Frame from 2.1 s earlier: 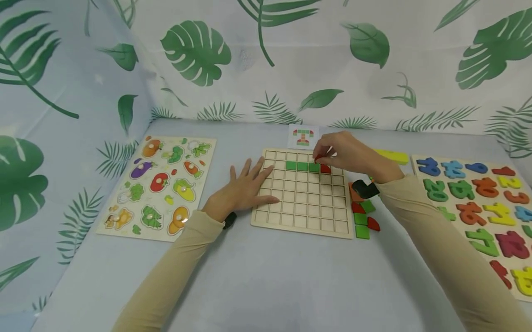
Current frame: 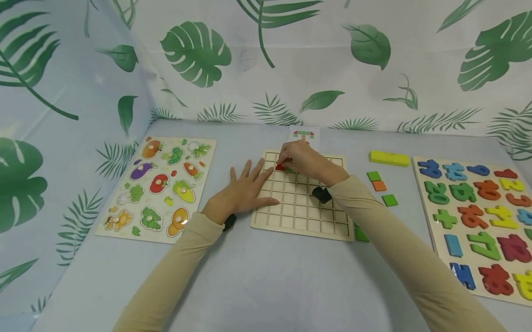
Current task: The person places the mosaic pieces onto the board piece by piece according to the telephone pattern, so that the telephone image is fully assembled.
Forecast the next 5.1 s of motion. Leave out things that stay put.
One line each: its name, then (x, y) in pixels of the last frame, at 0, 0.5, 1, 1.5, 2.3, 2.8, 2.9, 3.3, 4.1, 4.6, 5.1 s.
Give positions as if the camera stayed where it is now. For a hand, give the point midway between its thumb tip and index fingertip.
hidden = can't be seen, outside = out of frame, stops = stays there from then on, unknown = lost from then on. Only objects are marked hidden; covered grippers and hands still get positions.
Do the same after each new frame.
right hand: (288, 166) (288, 167) (287, 168) (298, 166) (378, 180) (379, 179) (379, 179) (378, 177) (379, 178) (378, 178) (369, 176)

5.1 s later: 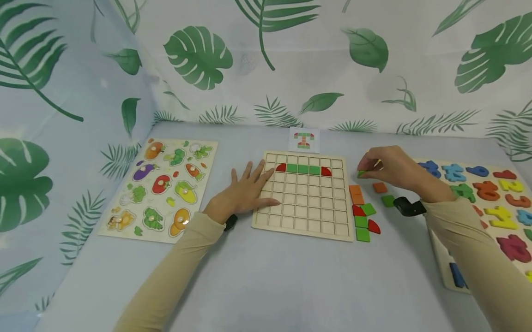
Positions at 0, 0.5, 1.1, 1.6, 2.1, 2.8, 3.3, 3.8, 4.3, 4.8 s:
green square tile: (362, 173) (335, 176) (326, 180) stops
right hand: (369, 176) (344, 177) (335, 179) (334, 181) (334, 181) (333, 182) (339, 181) (377, 197) (396, 204) (395, 203)

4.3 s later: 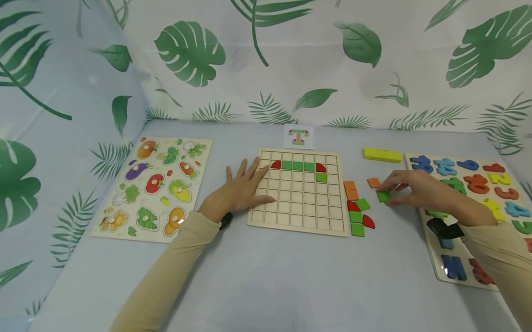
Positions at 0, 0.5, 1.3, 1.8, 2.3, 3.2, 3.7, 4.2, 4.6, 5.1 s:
green square tile: (383, 196) (383, 195) (386, 197) (358, 178) (296, 158) (276, 172) stops
right hand: (390, 199) (389, 198) (394, 200) (366, 182) (306, 160) (284, 170) (282, 171) (281, 171) (282, 173) (292, 175)

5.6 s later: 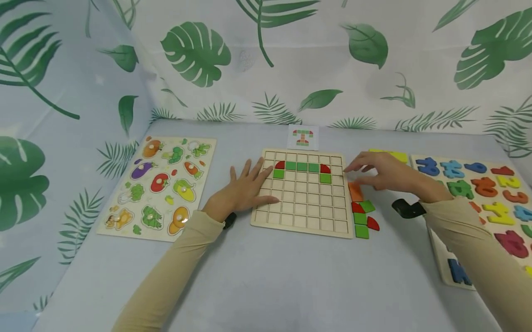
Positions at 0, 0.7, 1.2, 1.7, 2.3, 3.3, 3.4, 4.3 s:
orange square tile: (379, 185) (379, 185) (381, 185) (381, 185) (341, 165) (302, 175) stops
right hand: (356, 179) (383, 187) (387, 186) (386, 186) (349, 166) (310, 174) stops

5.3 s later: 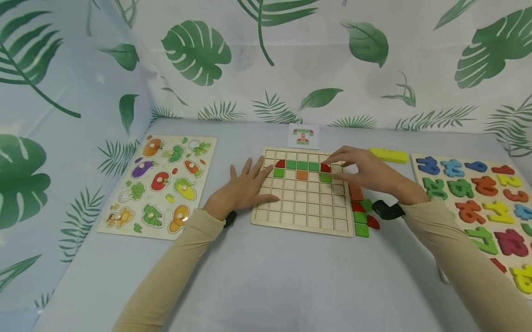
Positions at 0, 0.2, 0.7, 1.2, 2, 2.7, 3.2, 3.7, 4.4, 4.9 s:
orange square tile: (354, 187) (354, 187) (354, 185) (354, 184) (357, 184) (347, 173) (316, 181) (302, 184) stops
right hand: (336, 172) (351, 177) (361, 186) (361, 185) (363, 185) (352, 173) (323, 181) (310, 183) stops

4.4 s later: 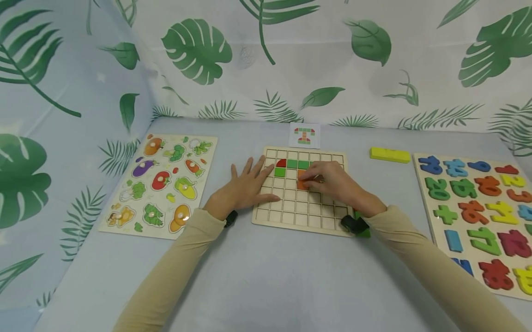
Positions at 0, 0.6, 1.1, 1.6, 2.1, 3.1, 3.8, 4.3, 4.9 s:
orange square tile: hidden hidden hidden hidden hidden (358, 195) (360, 194) (362, 193) (345, 180)
right hand: (310, 184) (310, 183) (309, 183) (310, 186) (325, 181) (364, 197) (364, 196) (367, 196) (354, 183)

